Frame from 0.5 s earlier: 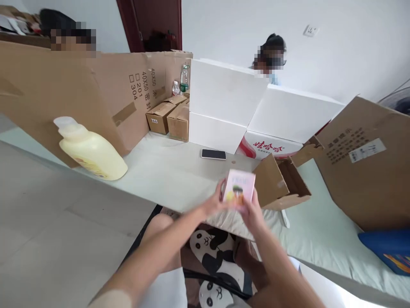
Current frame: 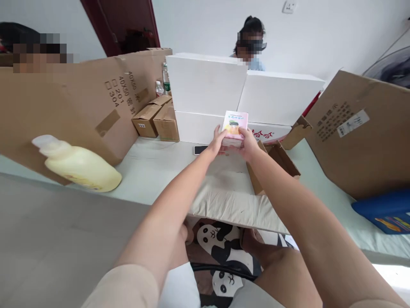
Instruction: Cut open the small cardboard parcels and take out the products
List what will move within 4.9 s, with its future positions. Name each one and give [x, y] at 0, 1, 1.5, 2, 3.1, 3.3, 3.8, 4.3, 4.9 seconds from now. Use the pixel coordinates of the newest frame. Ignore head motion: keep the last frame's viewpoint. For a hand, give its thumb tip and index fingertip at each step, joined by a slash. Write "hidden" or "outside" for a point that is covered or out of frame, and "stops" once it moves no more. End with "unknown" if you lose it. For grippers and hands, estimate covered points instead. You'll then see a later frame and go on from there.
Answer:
pink product box: [234, 129] [276, 143] [289, 147] hidden [285, 142] [285, 142] [285, 142] hidden hidden
open brown carton with notched rim: [275, 166] [275, 166] [275, 166] [275, 166] [308, 172] [306, 166] [303, 154] [302, 143] [293, 148]

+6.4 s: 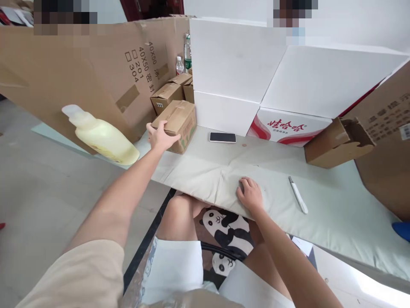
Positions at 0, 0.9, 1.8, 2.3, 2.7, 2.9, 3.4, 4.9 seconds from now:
taped cardboard parcel with green print: [175, 125] [238, 156] [252, 172] [256, 174] [259, 176] [260, 178] [258, 179] [250, 177]
white utility knife: [298, 195] [298, 195] [285, 189] [270, 182] [275, 184] [310, 177] [339, 183] [335, 182]
left hand: [179, 138]/[166, 125] [225, 177]/[216, 155] [223, 170]/[224, 157] unknown
right hand: [239, 187]/[238, 182] [276, 183]/[276, 178] unknown

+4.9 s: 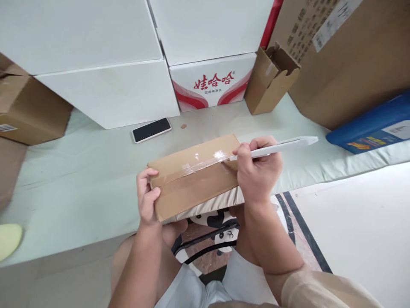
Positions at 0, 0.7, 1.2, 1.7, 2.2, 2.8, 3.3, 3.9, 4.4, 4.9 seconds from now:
taped cardboard parcel with green print: [195, 175] [201, 172] [192, 169] [198, 165] [197, 177] [197, 184] [196, 176] [200, 171] [221, 176] [211, 175]
white utility knife: [277, 148] [318, 164] [269, 166] [269, 172] [258, 152] [245, 149] stops
light blue product box: hidden hidden hidden hidden [196, 183] [196, 183] [196, 183] [196, 183] [213, 182] [201, 182]
left hand: [158, 187]/[154, 176] [159, 185]/[154, 174] [149, 180]/[140, 172] [152, 191]/[128, 175] [101, 215]/[119, 222] [126, 232]/[128, 245] [176, 194]/[180, 187] [138, 189]/[126, 192] [208, 192]/[237, 174] [214, 183]/[211, 176]
right hand: [240, 143]/[247, 155] [287, 140]/[286, 150] [254, 151]/[250, 150] [252, 154]/[248, 155] [246, 147]/[249, 142] [238, 161]/[238, 161] [218, 199]/[206, 176] [260, 167]/[248, 171] [275, 161]/[259, 167] [251, 169]/[256, 161]

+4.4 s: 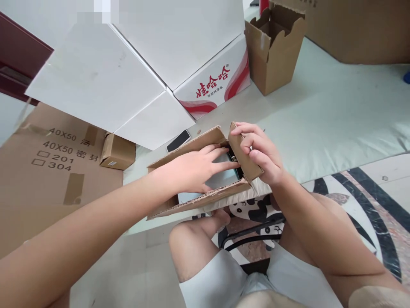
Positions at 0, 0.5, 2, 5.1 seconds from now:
taped cardboard parcel with green print: [202, 174] [198, 173] [193, 178] [215, 126]
light blue product box: [211, 178] [200, 179] [192, 175] [221, 270]
left hand: [214, 187]/[238, 167] [215, 179]/[215, 172] [177, 188]/[191, 173] [169, 253]/[188, 242]
right hand: [248, 151]/[246, 158] [236, 162]/[245, 153] [243, 152]/[238, 154] [238, 267]/[231, 210]

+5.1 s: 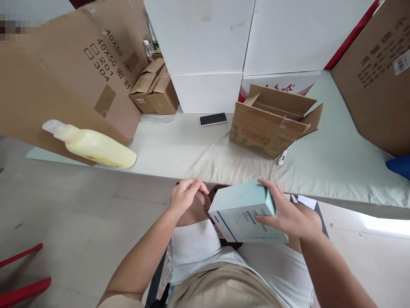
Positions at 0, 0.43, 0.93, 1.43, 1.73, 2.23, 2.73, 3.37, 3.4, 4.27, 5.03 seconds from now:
taped cardboard parcel with green print: [272, 125] [272, 125] [272, 125] [272, 125] [272, 125] [272, 125] [272, 125] [267, 124] [268, 125] [365, 112] [337, 74]
light blue product box: [247, 212] [230, 210] [196, 121] [264, 190] [359, 160] [334, 104] [320, 90] [333, 83] [333, 83] [333, 83] hidden
left hand: [206, 187]/[211, 191] [209, 215]/[214, 183] [187, 120]/[193, 130] [196, 141]/[197, 148] [223, 155]/[225, 153] stops
right hand: [257, 216]/[258, 182] [256, 191]/[252, 170] [211, 121]/[211, 119] [295, 201]/[276, 194] [375, 187]/[370, 178] [346, 110]/[341, 117] [332, 88]/[338, 95] [305, 129]/[301, 131] [305, 131]/[301, 131] [400, 134]/[404, 128] [332, 88]/[312, 101]

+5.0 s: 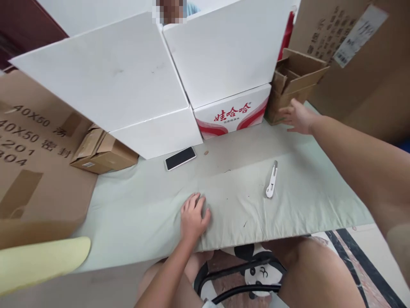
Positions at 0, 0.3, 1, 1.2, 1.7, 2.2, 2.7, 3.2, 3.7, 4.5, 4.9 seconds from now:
taped cardboard parcel with green print: [293, 86] [269, 115] stops
white utility knife: [272, 180] [272, 180] [272, 180] [272, 180] [272, 180] [274, 180] [271, 182] [326, 215] [284, 210] [282, 222] [315, 218]
slim plain cardboard parcel: [117, 152] [117, 152] [116, 150] [116, 147] [115, 189] [208, 204] [220, 205] stops
left hand: [206, 208]/[206, 199] [212, 214]/[209, 203] [122, 158]/[98, 155] [126, 157]/[103, 154] [121, 204]/[94, 198] [184, 234]/[174, 202] [189, 211]/[183, 206] [189, 213]/[185, 203] [188, 213]/[185, 203] [190, 215]/[185, 204] [189, 216]/[183, 201]
right hand: [295, 99]/[280, 115] [222, 201]/[220, 194] [214, 211]/[214, 203] [215, 210]/[214, 203] [214, 210]/[214, 202] [269, 181]/[270, 176] [273, 184]/[265, 178] [313, 212]/[303, 212] [269, 206]/[261, 203] [259, 213]/[257, 219] [293, 201]/[288, 209]

